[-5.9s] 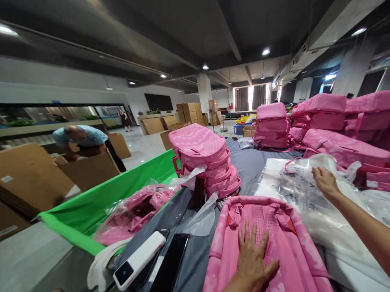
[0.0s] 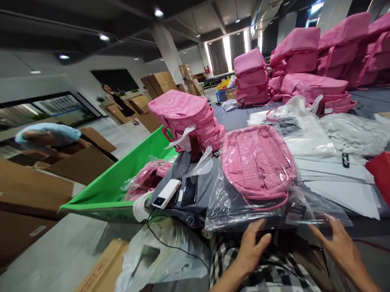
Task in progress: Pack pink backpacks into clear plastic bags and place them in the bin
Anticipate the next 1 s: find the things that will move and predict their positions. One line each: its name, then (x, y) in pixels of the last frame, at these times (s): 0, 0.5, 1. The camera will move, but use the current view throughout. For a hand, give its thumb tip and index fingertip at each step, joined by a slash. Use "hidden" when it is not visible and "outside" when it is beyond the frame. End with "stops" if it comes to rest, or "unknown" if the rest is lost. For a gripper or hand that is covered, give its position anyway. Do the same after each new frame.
clear plastic bag: (259, 182) (240, 175) (262, 183)

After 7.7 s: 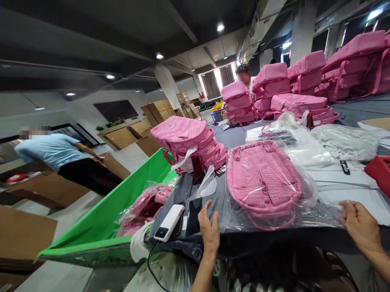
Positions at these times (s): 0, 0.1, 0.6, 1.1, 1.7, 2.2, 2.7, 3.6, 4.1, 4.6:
clear plastic bag: hidden (268, 188) (271, 188) (273, 183) (268, 182) (270, 183) (271, 181) (267, 181) (267, 181) (265, 184)
strip of clear tape: hidden hidden hidden hidden outside outside (337, 195) (282, 204) hidden hidden
left hand: (220, 208)/(217, 203) (230, 211)/(222, 199) (265, 220)/(261, 215) (271, 209)/(265, 211) (268, 206)/(263, 212) (272, 207)/(265, 210) (268, 205)/(263, 206) (255, 212)/(252, 207) (243, 200)/(241, 204) (243, 201)/(237, 206)

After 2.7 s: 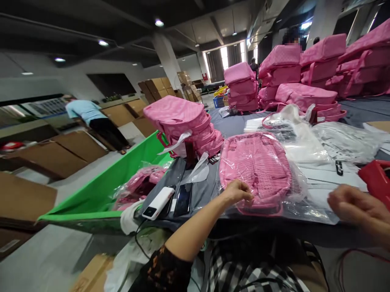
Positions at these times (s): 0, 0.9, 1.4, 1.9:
strip of clear tape: (326, 197) (270, 198) hidden hidden
left hand: (255, 198)/(251, 199) (241, 203)/(240, 198) (231, 190)/(229, 194) (231, 191)/(225, 196)
right hand: (328, 200)/(339, 210) (270, 204)/(275, 197) unknown

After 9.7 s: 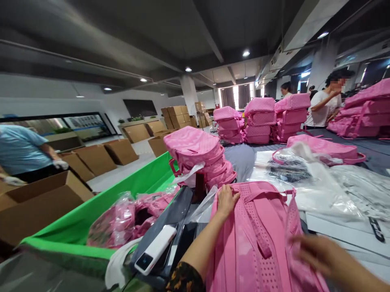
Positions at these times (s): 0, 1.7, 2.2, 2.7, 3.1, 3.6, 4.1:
pink backpack: (259, 247) (257, 241) (250, 225) (251, 230) (257, 245) (251, 221) (250, 216)
right hand: (296, 222)/(294, 221) (252, 192)/(253, 183) (253, 195)/(252, 183) (253, 194)/(253, 185) (265, 214)/(263, 207) (256, 196)/(256, 195) (241, 168)/(239, 163)

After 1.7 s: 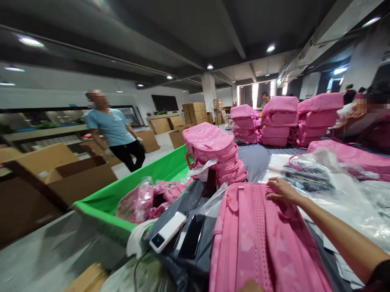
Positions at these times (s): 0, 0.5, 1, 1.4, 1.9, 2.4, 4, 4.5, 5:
pink backpack: (263, 247) (257, 229) (258, 234) (262, 251) (258, 225) (258, 220) (271, 238) (268, 240) (265, 242)
right hand: (262, 196)/(264, 187) (263, 199)/(263, 186) (264, 198)/(264, 189) (274, 221)/(273, 213) (266, 201)/(266, 200) (253, 170)/(251, 164) (269, 233)/(263, 226) unknown

